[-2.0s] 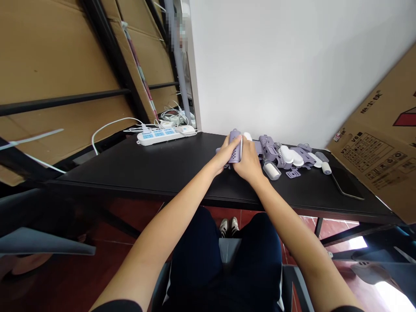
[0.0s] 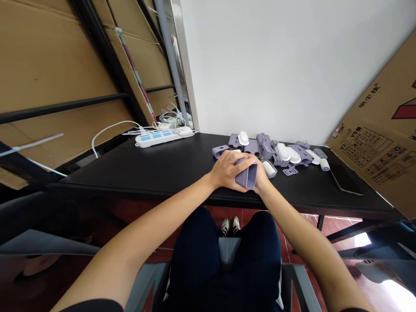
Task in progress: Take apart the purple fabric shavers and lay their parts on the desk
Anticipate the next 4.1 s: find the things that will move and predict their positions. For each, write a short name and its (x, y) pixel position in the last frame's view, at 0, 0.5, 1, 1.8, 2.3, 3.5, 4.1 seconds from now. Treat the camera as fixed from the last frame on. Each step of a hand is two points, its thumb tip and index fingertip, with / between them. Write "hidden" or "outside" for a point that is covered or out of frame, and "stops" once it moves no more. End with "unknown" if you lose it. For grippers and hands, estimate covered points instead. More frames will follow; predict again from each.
purple perforated shaver shell: (246, 174) (235, 150) (230, 152) (225, 149) (222, 148) (210, 138) hidden
white shaver brush insert: hidden (243, 145) (237, 150) (235, 151) (232, 147) (263, 132) (249, 141)
left hand: (247, 185)/(253, 162) (236, 145)/(235, 130) (228, 131)/(235, 140) unknown
right hand: (245, 152)/(242, 159) (245, 136)/(244, 145) (237, 137)/(240, 149) (235, 141)/(238, 147) (229, 150)/(231, 148) (258, 135)/(260, 132) (249, 147)/(256, 137)

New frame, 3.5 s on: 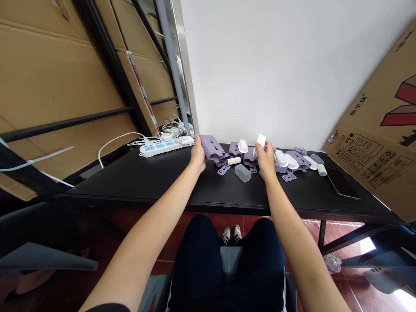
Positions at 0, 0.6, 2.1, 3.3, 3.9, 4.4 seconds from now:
purple perforated shaver shell: (211, 147) hidden (214, 156) stops
white shaver brush insert: (261, 140) (248, 149) stops
right hand: (257, 143)/(259, 140) (248, 154)/(255, 144) (252, 153)/(251, 150) (251, 154)/(250, 153) stops

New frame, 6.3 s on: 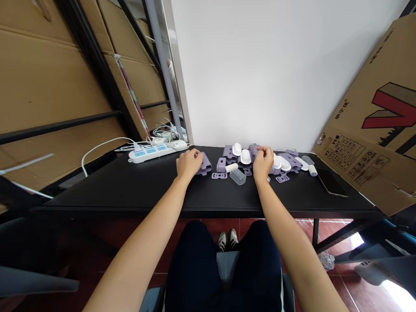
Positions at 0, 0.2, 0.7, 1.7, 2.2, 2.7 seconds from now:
purple perforated shaver shell: (204, 163) (206, 162) (210, 160) (212, 155) stops
left hand: (198, 155)/(201, 156) (203, 156)/(205, 157) (204, 154)/(208, 153) (221, 171)/(222, 161) (224, 172)/(226, 164) (226, 173)/(223, 166)
right hand: (262, 153)/(258, 150) (260, 153)/(256, 151) (259, 153)/(254, 151) (258, 153)/(254, 151) (258, 154)/(253, 152) (268, 159)/(264, 156)

